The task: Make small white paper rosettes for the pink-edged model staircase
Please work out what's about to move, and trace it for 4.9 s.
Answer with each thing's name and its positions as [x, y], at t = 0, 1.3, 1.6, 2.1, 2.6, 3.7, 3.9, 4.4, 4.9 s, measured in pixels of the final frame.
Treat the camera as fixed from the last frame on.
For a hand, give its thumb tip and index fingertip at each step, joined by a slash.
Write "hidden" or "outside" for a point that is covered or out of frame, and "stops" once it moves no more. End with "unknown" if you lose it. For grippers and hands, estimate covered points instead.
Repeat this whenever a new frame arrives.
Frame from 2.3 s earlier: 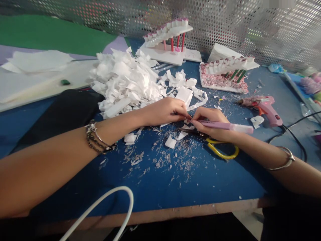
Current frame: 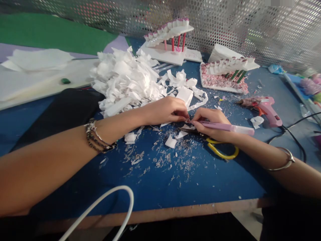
pink pen-shaped craft tool: [224, 127] [225, 129] [222, 129] [222, 130] [221, 131] [217, 136] [217, 136] [225, 132] [228, 126]
right hand: [193, 123]/[196, 125] [194, 123]/[193, 124] [193, 124]/[193, 125] [192, 126]/[192, 126] [193, 125]/[192, 125] [190, 127]/[189, 127] [190, 128]/[189, 127] [196, 120]/[195, 119] [203, 113]/[201, 111]

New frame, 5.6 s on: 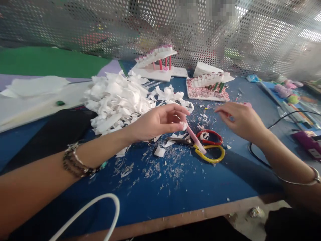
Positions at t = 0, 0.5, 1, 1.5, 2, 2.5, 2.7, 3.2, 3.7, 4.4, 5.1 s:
pink hot glue gun: [246, 106] [246, 106] [243, 107] [239, 94] [219, 105] [218, 106] [218, 105] [218, 106] [218, 106] [221, 105] [248, 109]
small white paper rosette: [184, 125] [183, 126] [181, 119] [179, 115] [180, 119] [181, 120] [182, 120] [182, 120] [182, 120] [182, 119] [179, 116]
left hand: [184, 127]/[188, 118] [185, 128]/[189, 121] [181, 118]/[183, 117] [176, 114]/[179, 112] [178, 117]/[179, 116] [178, 119]/[179, 117] [179, 120]/[181, 117] [179, 120]/[181, 117] [179, 120]/[181, 117] [179, 121]/[181, 117] [181, 118]/[180, 115]
right hand: [222, 114]/[215, 112] [244, 113]/[250, 116] [240, 117]/[250, 113] [234, 112]/[244, 111] [217, 123]/[223, 112] [216, 124]/[221, 111] [216, 123]/[221, 111] [217, 122]/[220, 111] [219, 122]/[220, 112] [219, 122]/[224, 110] [248, 118]/[258, 119]

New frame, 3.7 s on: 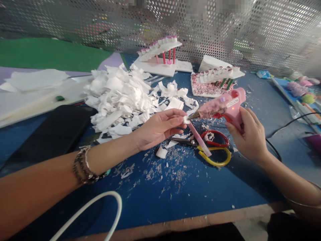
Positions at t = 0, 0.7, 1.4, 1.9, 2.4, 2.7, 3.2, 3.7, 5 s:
pink hot glue gun: [227, 106] [231, 104] [258, 109] [260, 116] stops
small white paper rosette: [187, 120] [186, 119] [183, 115] [193, 101] hidden hidden hidden hidden hidden
left hand: [183, 120]/[185, 116] [183, 121]/[185, 116] [185, 118]/[184, 114] [196, 101]/[193, 99] [208, 95]/[208, 94] [207, 94]/[206, 94] [207, 94]/[206, 93] [202, 92]/[206, 93] [199, 71]/[199, 65]
right hand: [226, 122]/[229, 112] [227, 122]/[233, 109] [258, 118]/[268, 119] [246, 82]/[246, 70] [224, 82]/[224, 67] [224, 81]/[224, 70] stops

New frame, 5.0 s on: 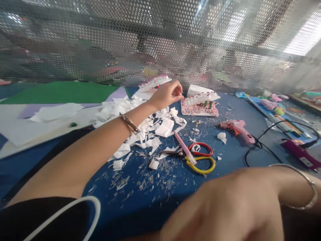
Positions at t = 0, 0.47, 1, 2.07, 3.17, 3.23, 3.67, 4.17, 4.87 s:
pink pen-shaped craft tool: [185, 148] [185, 148] [185, 148] [190, 135] hidden hidden [195, 138] stops
narrow white paper strip: hidden hidden hidden [152, 150] [147, 146] [148, 146] [149, 149] [152, 150] [151, 146]
left hand: [183, 99]/[182, 94] [172, 116]/[168, 118] [159, 146]/[161, 147] [153, 154]/[157, 149] [152, 150]/[154, 129] [152, 150]/[155, 130] [154, 152]/[158, 139] [156, 153]/[161, 145] [154, 147]/[158, 143]

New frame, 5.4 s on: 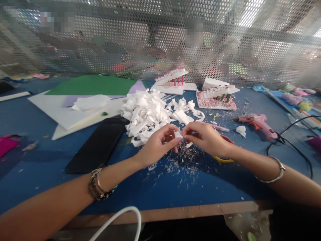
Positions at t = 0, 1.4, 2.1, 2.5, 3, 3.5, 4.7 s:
narrow white paper strip: [178, 135] [182, 142] [195, 121] [206, 112] [202, 112] [187, 151] [181, 113]
left hand: [182, 139]/[180, 135] [183, 144]/[180, 143] [175, 133]/[178, 131] [177, 133]/[177, 133] [179, 135]/[179, 124] [189, 156]/[192, 162] [162, 116]/[166, 103]
right hand: [186, 137]/[184, 139] [185, 144]/[185, 143] [220, 108]/[220, 107] [228, 98]/[226, 97] [218, 106]/[215, 105] [206, 125]/[200, 126] [184, 117]/[184, 113]

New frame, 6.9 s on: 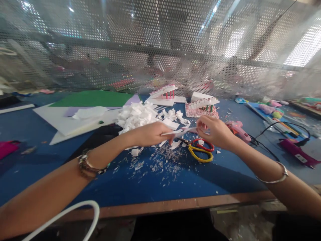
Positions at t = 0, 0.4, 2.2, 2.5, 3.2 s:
scissors with red and yellow handles: [191, 146] [188, 145] [183, 129] stops
wide white paper strip: [181, 132] [179, 167] [193, 146] [194, 146] [186, 159]
left hand: [173, 137]/[169, 145] [166, 168]/[156, 178] unknown
right hand: [198, 131]/[198, 130] [190, 153]/[187, 149] [187, 145]/[195, 147] [187, 143]/[196, 145] [186, 162]/[187, 163]

